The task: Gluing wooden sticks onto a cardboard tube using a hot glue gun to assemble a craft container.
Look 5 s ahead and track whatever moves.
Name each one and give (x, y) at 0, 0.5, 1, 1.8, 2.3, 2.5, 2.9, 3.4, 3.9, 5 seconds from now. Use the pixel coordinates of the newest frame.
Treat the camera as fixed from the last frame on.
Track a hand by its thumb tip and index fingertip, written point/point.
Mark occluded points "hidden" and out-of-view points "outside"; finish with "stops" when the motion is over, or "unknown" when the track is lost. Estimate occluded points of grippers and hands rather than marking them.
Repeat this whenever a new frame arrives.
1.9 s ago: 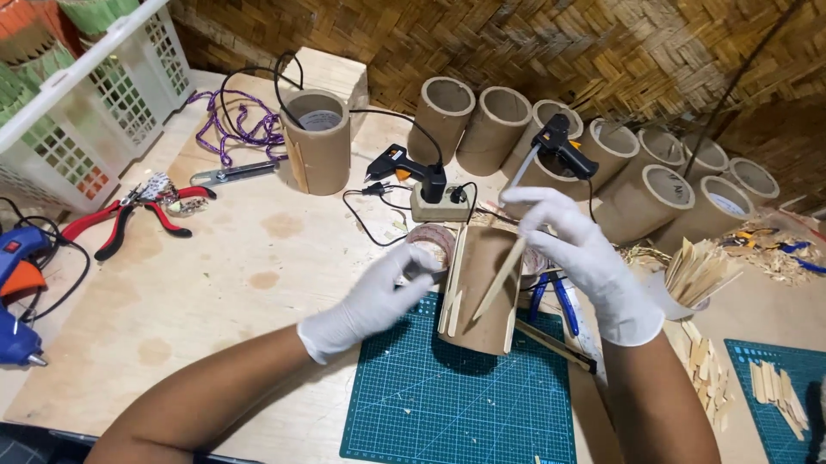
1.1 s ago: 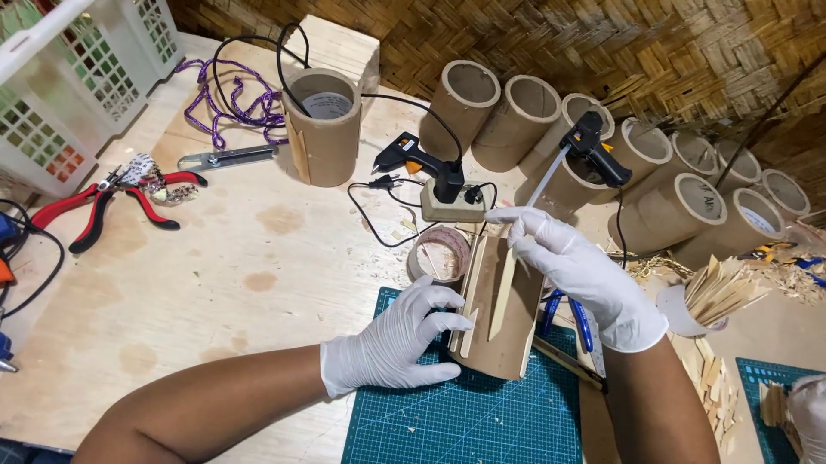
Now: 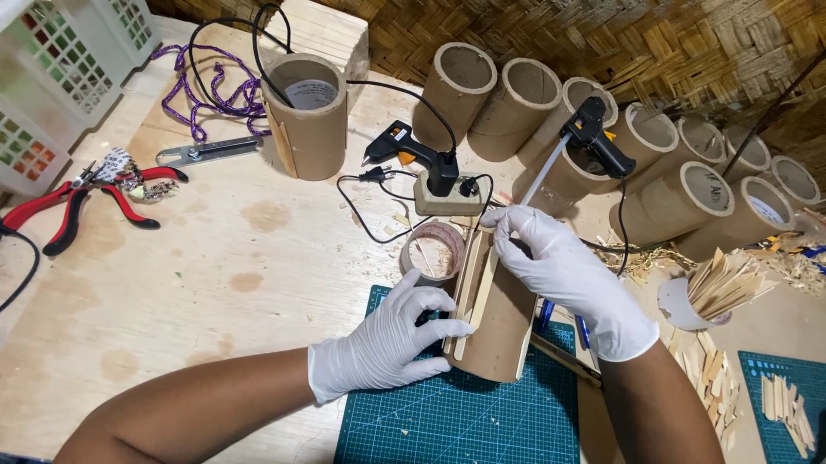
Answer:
long pointed wooden stick: (484, 289) (483, 289) (482, 289) (481, 289) (481, 288) (481, 290) (488, 289) (513, 299) (521, 304) (517, 305)
left hand: (449, 361)/(466, 327) (451, 361)/(468, 327) (450, 362)/(467, 327) (449, 363)/(467, 324) (449, 362)/(466, 325) (448, 363)/(467, 328) (457, 368)/(461, 314) (456, 372)/(477, 338) stops
right hand: (500, 234)/(482, 231) (501, 239)/(507, 253) (495, 239)/(492, 247) (497, 242)/(492, 233) (496, 240)/(486, 230) (490, 244)/(481, 237) (507, 232)/(498, 217) (524, 248)/(526, 226) (526, 249)/(530, 230) (528, 253)/(534, 236)

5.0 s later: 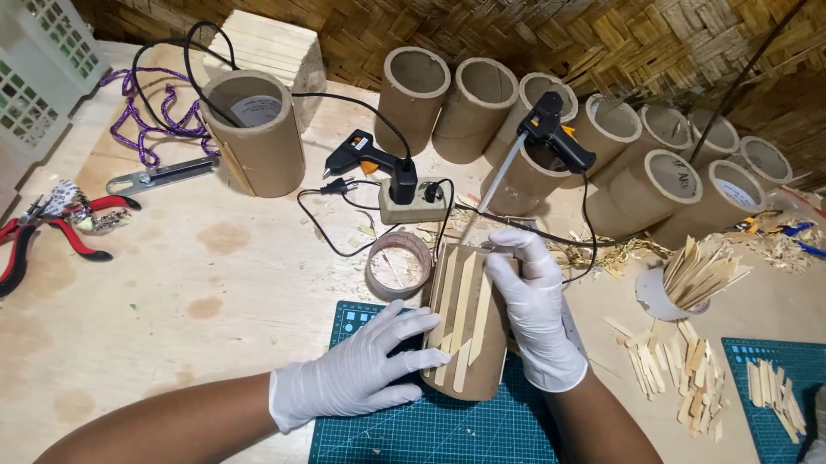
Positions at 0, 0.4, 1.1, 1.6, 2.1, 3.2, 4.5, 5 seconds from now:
cardboard tube with glued sticks: (466, 322) (466, 322) (466, 322) (466, 321) (466, 323) (457, 316) (473, 297) (473, 297)
long pointed wooden stick: (481, 313) (477, 315) (476, 308) (474, 307) (472, 306) (451, 294) (439, 280) (439, 280)
left hand: (422, 390)/(441, 355) (429, 405)/(455, 373) (448, 401)/(470, 372) (446, 405)/(466, 372) (444, 400)/(463, 367) (432, 426)/(459, 376) outside outside/(394, 459)
right hand: (489, 258)/(494, 241) (484, 264)/(494, 240) (482, 264)/(493, 241) (472, 282)/(485, 235) (468, 309)/(475, 242) (486, 253)/(461, 224) (560, 432)/(560, 425) outside

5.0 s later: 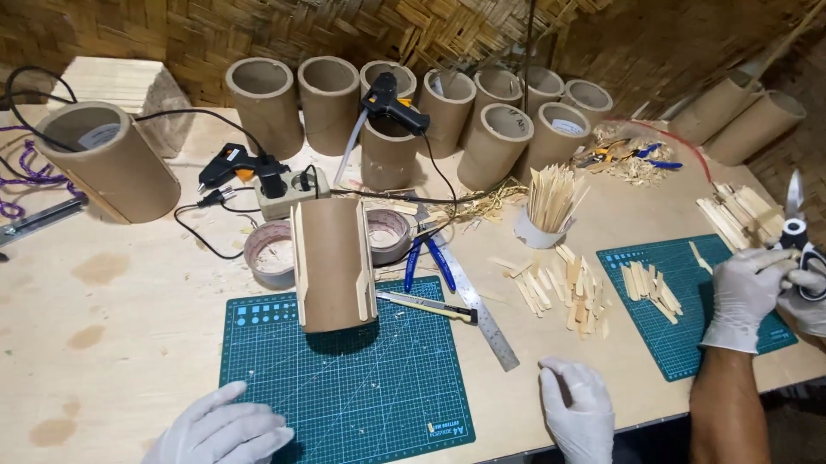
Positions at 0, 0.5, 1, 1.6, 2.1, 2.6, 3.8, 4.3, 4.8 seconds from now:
short pointed wooden stick: hidden hidden hidden (341, 281) (304, 303) (302, 285) (318, 274) (310, 275) (220, 205)
left hand: (272, 449)/(290, 427) (277, 442)/(296, 425) (251, 406)/(284, 397) (274, 313)/(326, 290) (261, 340)/(291, 337) (259, 317)/(301, 335) (308, 298)/(317, 317) (294, 311)/(296, 315) (218, 232)/(195, 258)
right hand: (751, 260)/(771, 248) (579, 275)/(574, 254) (563, 265)/(555, 257) (365, 280)/(384, 233) (335, 305)/(343, 271) (340, 277)/(330, 250) (322, 260)/(321, 227) (339, 251)/(329, 226) (397, 129)/(419, 116)

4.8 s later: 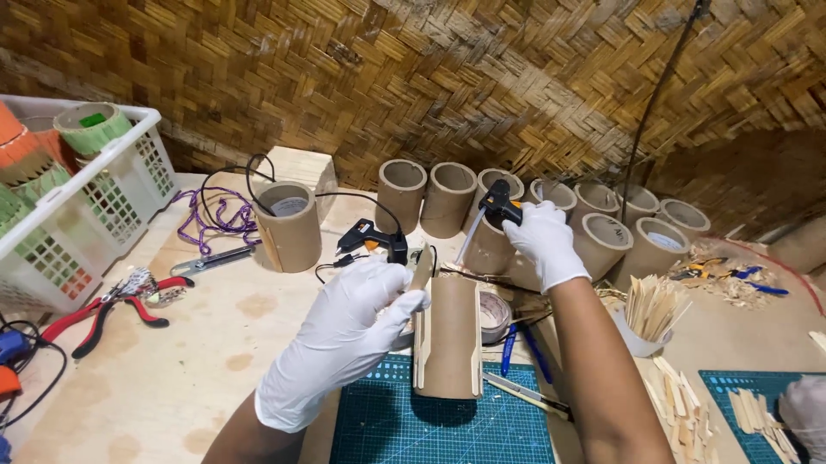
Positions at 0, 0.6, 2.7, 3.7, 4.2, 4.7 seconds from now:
short pointed wooden stick: (421, 272) (427, 272) (437, 281) stops
black glue gun with long glue stick: (502, 206) (568, 229) (523, 332) (523, 339) (518, 334) (518, 333)
left hand: (420, 292)/(392, 308) (428, 297)/(407, 304) (425, 304)/(411, 317) (423, 312)/(413, 320) stops
right hand: (507, 221)/(524, 212) (550, 265)/(552, 286) (525, 370)/(522, 341) (514, 366)/(510, 354) (514, 364)/(512, 334) (535, 343)/(526, 339)

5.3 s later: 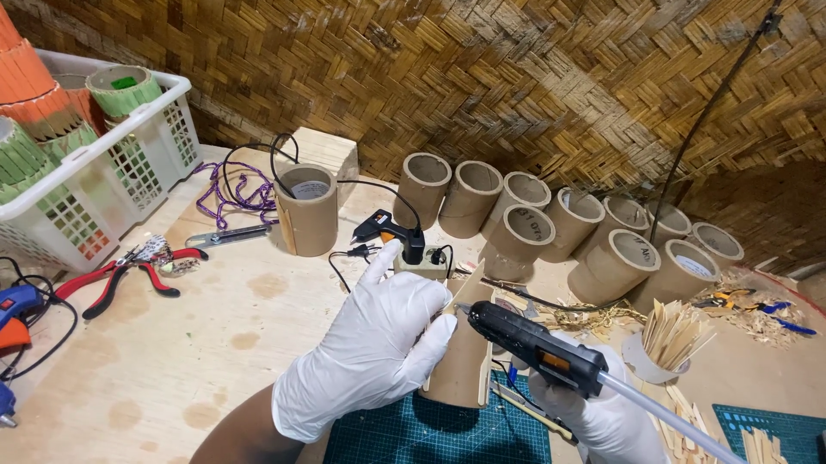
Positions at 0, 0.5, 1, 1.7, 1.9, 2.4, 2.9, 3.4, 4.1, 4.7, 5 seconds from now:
short pointed wooden stick: (466, 289) (466, 288) (467, 289) (463, 283) (457, 284) (478, 294) (498, 342) (489, 347) (452, 363) (468, 373) (480, 382)
black glue gun with long glue stick: (537, 347) (543, 343) (547, 341) (545, 328) (584, 270) (534, 211) stops
left hand: (449, 319)/(438, 323) (449, 320)/(436, 326) (450, 322)/(436, 325) (449, 312)/(430, 322) (442, 307)/(423, 317) (455, 310)/(461, 330) (478, 351)/(481, 380) (440, 319)/(451, 324) (419, 281)/(425, 269) (449, 330)/(441, 279) (448, 340)/(440, 277)
right hand: (525, 371)/(518, 351) (582, 364)/(544, 330) (572, 351)/(547, 326) (545, 355)/(549, 336) (578, 304)/(579, 275) (538, 222)/(553, 202) (509, 322)/(524, 315) (507, 343)/(512, 337) (459, 349)/(456, 343) (469, 356)/(469, 355) (485, 364)/(487, 369)

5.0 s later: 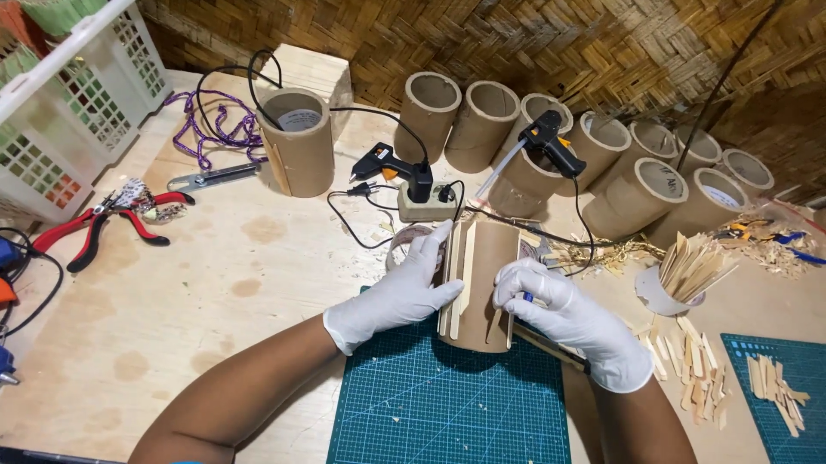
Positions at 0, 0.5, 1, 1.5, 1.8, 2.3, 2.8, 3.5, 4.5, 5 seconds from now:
cardboard tube with glued sticks: (479, 285) (488, 289) (493, 292) (494, 290) (494, 288) (493, 287) (492, 288) (493, 292) (500, 296) (502, 291)
long pointed wooden stick: (467, 268) (484, 274) (498, 277) (497, 276) (497, 276) (497, 275) (498, 274) (494, 280) (501, 282) (506, 279)
short pointed wooden stick: (494, 322) (489, 323) (502, 331) (501, 328) (502, 326) (497, 330) (498, 331) (499, 333) (506, 335) (508, 334)
left hand: (460, 281)/(449, 214) (473, 297)/(465, 229) (484, 328)/(471, 246) (492, 354)/(473, 252) (492, 353)/(469, 256) (485, 353)/(464, 257) (486, 353)/(466, 257) (483, 357)/(465, 256) (488, 377)/(469, 263) (492, 375)/(472, 264)
right hand: (499, 304)/(501, 309) (501, 305)/(497, 301) (514, 308)/(511, 306) (508, 308)/(509, 308) (510, 306)/(510, 304) (508, 311)/(505, 303) (513, 316)/(508, 298) (497, 366)/(502, 349) (501, 354)/(504, 356) (499, 353)/(503, 351)

